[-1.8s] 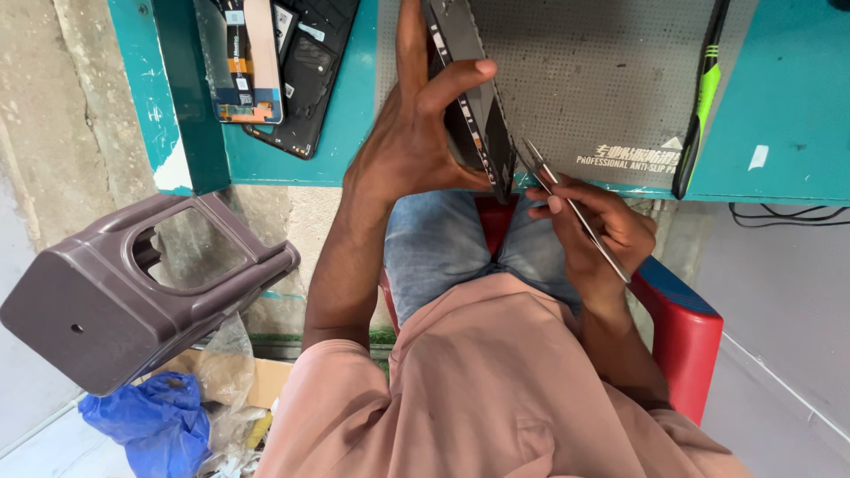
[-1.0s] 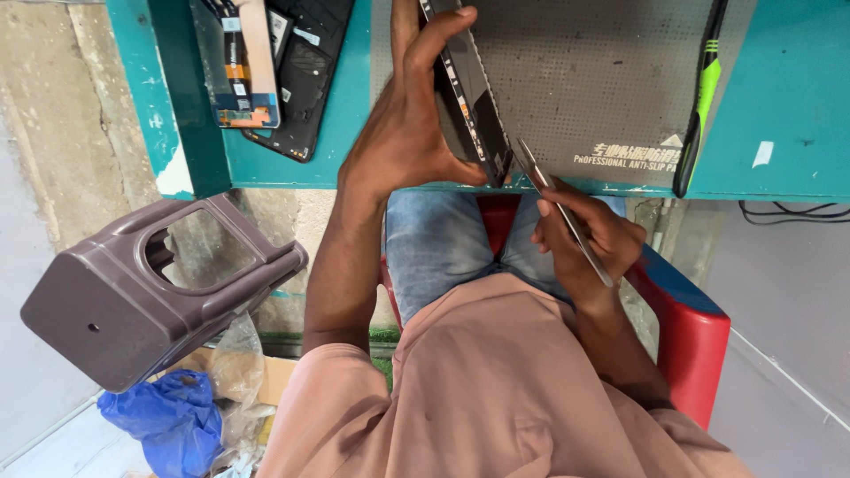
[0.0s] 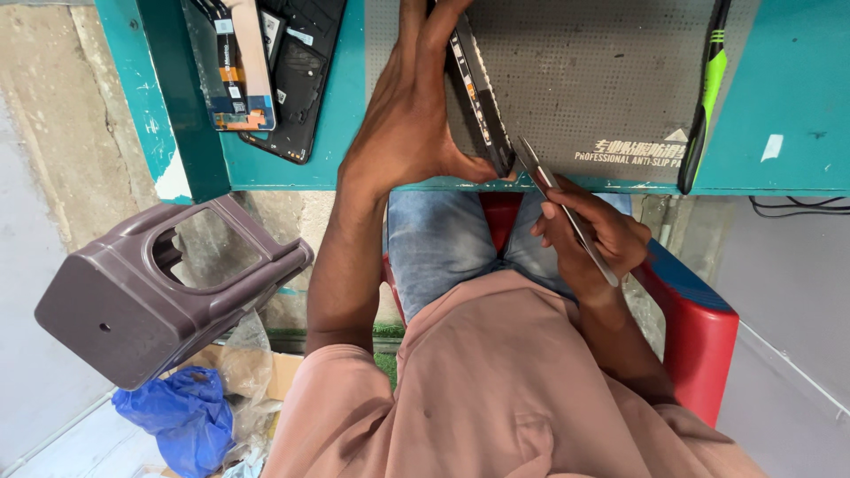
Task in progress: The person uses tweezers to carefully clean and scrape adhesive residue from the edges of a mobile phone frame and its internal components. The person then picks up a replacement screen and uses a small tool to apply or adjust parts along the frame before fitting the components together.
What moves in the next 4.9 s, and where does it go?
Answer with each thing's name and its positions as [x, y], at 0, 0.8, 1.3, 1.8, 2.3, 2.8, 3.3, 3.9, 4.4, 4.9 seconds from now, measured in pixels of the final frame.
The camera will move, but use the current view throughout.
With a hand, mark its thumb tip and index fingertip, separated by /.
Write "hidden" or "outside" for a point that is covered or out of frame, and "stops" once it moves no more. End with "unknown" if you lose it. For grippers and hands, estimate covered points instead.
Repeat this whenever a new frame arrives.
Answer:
left hand: [508, 164]/[452, 3] [508, 167]/[447, 3] [506, 164]/[453, 5] [502, 159]/outside [498, 157]/[452, 5] [501, 167]/[452, 11] [499, 180]/[446, 32] [501, 172]/[453, 13] [498, 171]/[454, 12] [508, 167]/[450, 16]

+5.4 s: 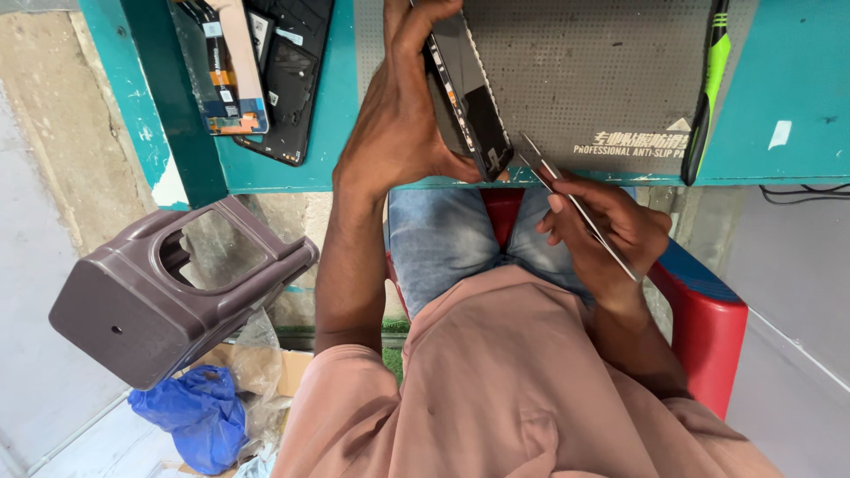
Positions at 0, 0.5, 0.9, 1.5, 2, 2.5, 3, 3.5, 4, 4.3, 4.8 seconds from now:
black phone frame: [467, 82] [471, 85] [463, 87] [472, 98] [466, 142] [449, 110] [438, 98] [448, 133] [455, 143] stops
metal tweezers: [576, 207] [577, 209] [582, 215] [590, 211] [593, 203] [612, 188] [609, 154] [580, 163] [581, 165] [603, 173] [615, 195]
left hand: [502, 165]/[436, 13] [503, 166]/[439, 17] [492, 180]/[444, 10] [486, 202]/outside [503, 225]/[428, 164] [496, 191]/[407, 133] [495, 186]/[368, 105] [448, 201]/[432, 67] [430, 201]/[447, 67] [430, 200]/[447, 70] [446, 209]/[455, 80]
right hand: [553, 194]/[560, 178] [554, 196]/[562, 179] [555, 198]/[566, 181] [564, 198]/[572, 181] [563, 188]/[572, 168] [576, 164]/[589, 136] [565, 129]/[583, 111] [548, 137]/[570, 123] [547, 140]/[570, 126] [567, 136]/[591, 125] [583, 164]/[604, 153]

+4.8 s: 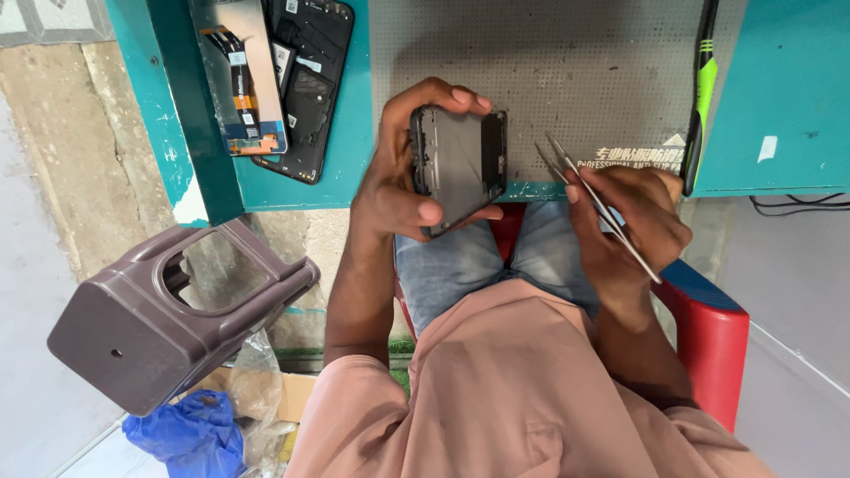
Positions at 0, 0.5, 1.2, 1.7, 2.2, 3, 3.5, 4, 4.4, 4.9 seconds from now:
metal tweezers: [599, 207] [613, 207] [561, 215] [560, 211] [564, 220] [570, 220] [575, 209] [553, 205] [544, 201] [543, 199]
right hand: [569, 180]/[588, 169] [575, 180]/[596, 169] [523, 220]/[557, 179] [549, 205]/[563, 179] [560, 204]/[563, 186] [551, 209]/[567, 187] [563, 206]/[583, 177] [543, 200]/[557, 171] [534, 199]/[549, 168] [535, 196]/[548, 168]

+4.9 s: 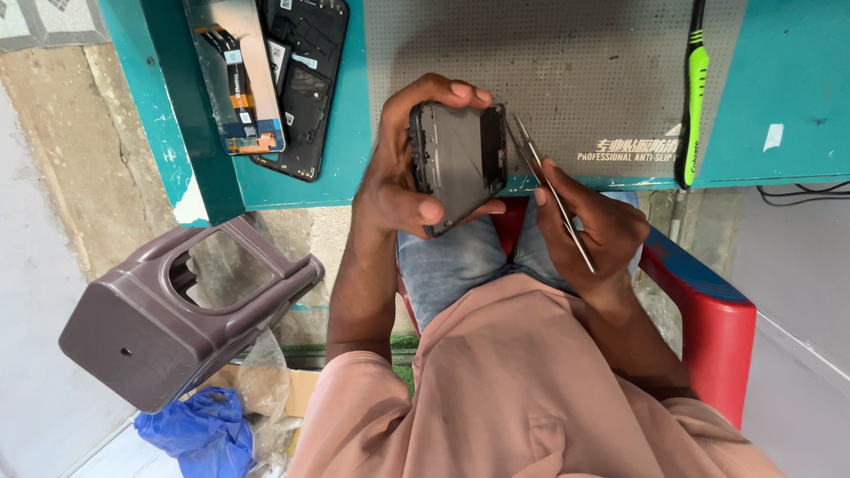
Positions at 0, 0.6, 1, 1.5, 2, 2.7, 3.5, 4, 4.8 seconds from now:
black phone frame: [460, 159] [466, 155] [484, 155] [483, 153] [471, 153] [464, 160] [480, 153] stops
metal tweezers: [551, 191] [551, 187] [553, 189] [548, 180] [546, 188] [553, 185] [553, 180] [562, 175] [560, 180]
left hand: [443, 217]/[454, 101] [453, 206]/[459, 92] [477, 202]/[477, 92] [524, 206]/[484, 195] [508, 209]/[469, 136] [456, 210]/[455, 97] [521, 202]/[480, 196] [524, 206]/[483, 186] [526, 210]/[482, 189]
right hand: [542, 187]/[555, 159] [541, 182]/[550, 155] [540, 180]/[550, 151] [536, 179]/[543, 151] [536, 184]/[541, 156] [538, 185]/[550, 153] [538, 176]/[543, 146] [546, 172]/[554, 143] [543, 176]/[555, 144]

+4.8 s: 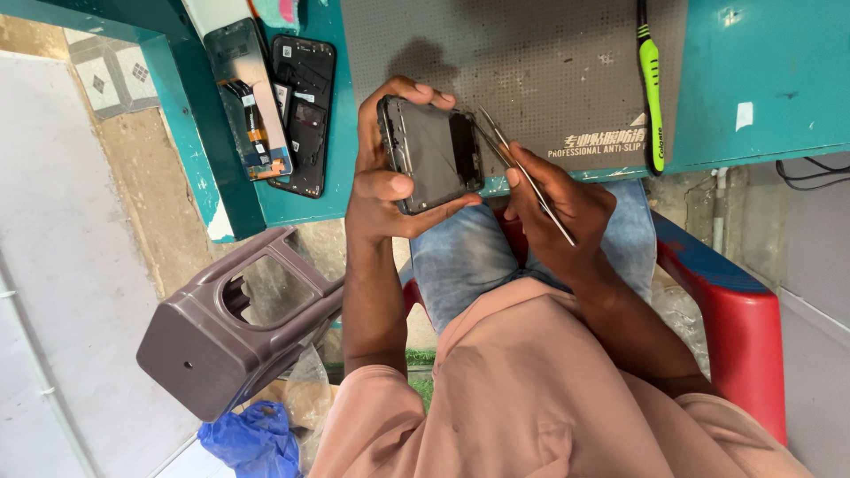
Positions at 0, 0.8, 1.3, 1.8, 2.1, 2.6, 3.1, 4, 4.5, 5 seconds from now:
black phone frame: [430, 151] [431, 155] [438, 126] [446, 57] [445, 119] [436, 143] [432, 124] [404, 117] stops
metal tweezers: [525, 177] [529, 175] [511, 157] [509, 111] [513, 159] [510, 165] [529, 146] [524, 120] [554, 128] [545, 101]
left hand: [489, 204]/[411, 177] [489, 207]/[411, 181] [478, 179]/[441, 126] [480, 126]/[456, 47] [474, 181]/[458, 114] [468, 203]/[450, 146] [476, 190]/[443, 136] [470, 178]/[398, 141] stops
right hand: [509, 174]/[515, 144] [511, 170]/[515, 143] [498, 153]/[505, 132] [499, 102]/[498, 85] [500, 149]/[504, 132] [494, 166]/[498, 142] [509, 145]/[516, 115] [505, 128]/[514, 86] [525, 115]/[529, 73] [523, 101]/[526, 67]

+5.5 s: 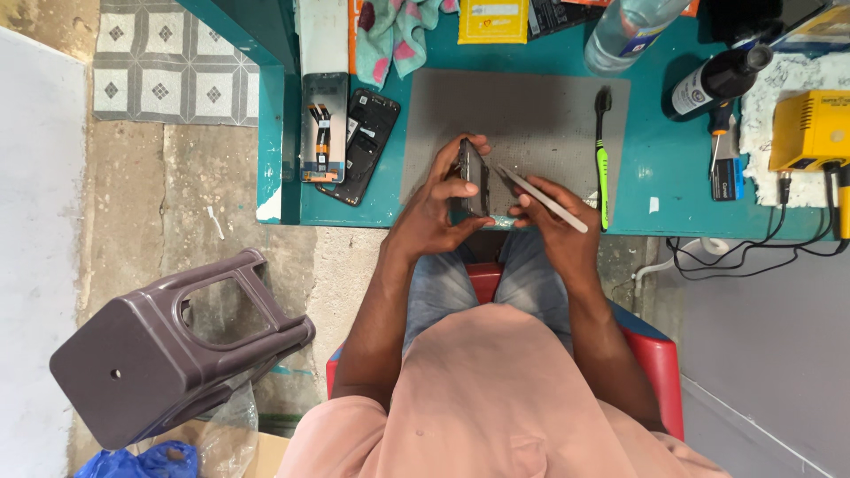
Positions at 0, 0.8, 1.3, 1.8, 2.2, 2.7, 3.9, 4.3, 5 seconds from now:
metal tweezers: [542, 198] [543, 195] [552, 166] [545, 161] [545, 159] [545, 159] [544, 139] [545, 146] [547, 146]
left hand: [496, 225]/[476, 186] [498, 222]/[474, 161] [498, 227]/[478, 187] [497, 229]/[478, 186] [499, 228]/[479, 186] stops
right hand: [525, 195]/[530, 174] [521, 193]/[537, 175] [522, 170]/[531, 155] [506, 169]/[528, 157] stops

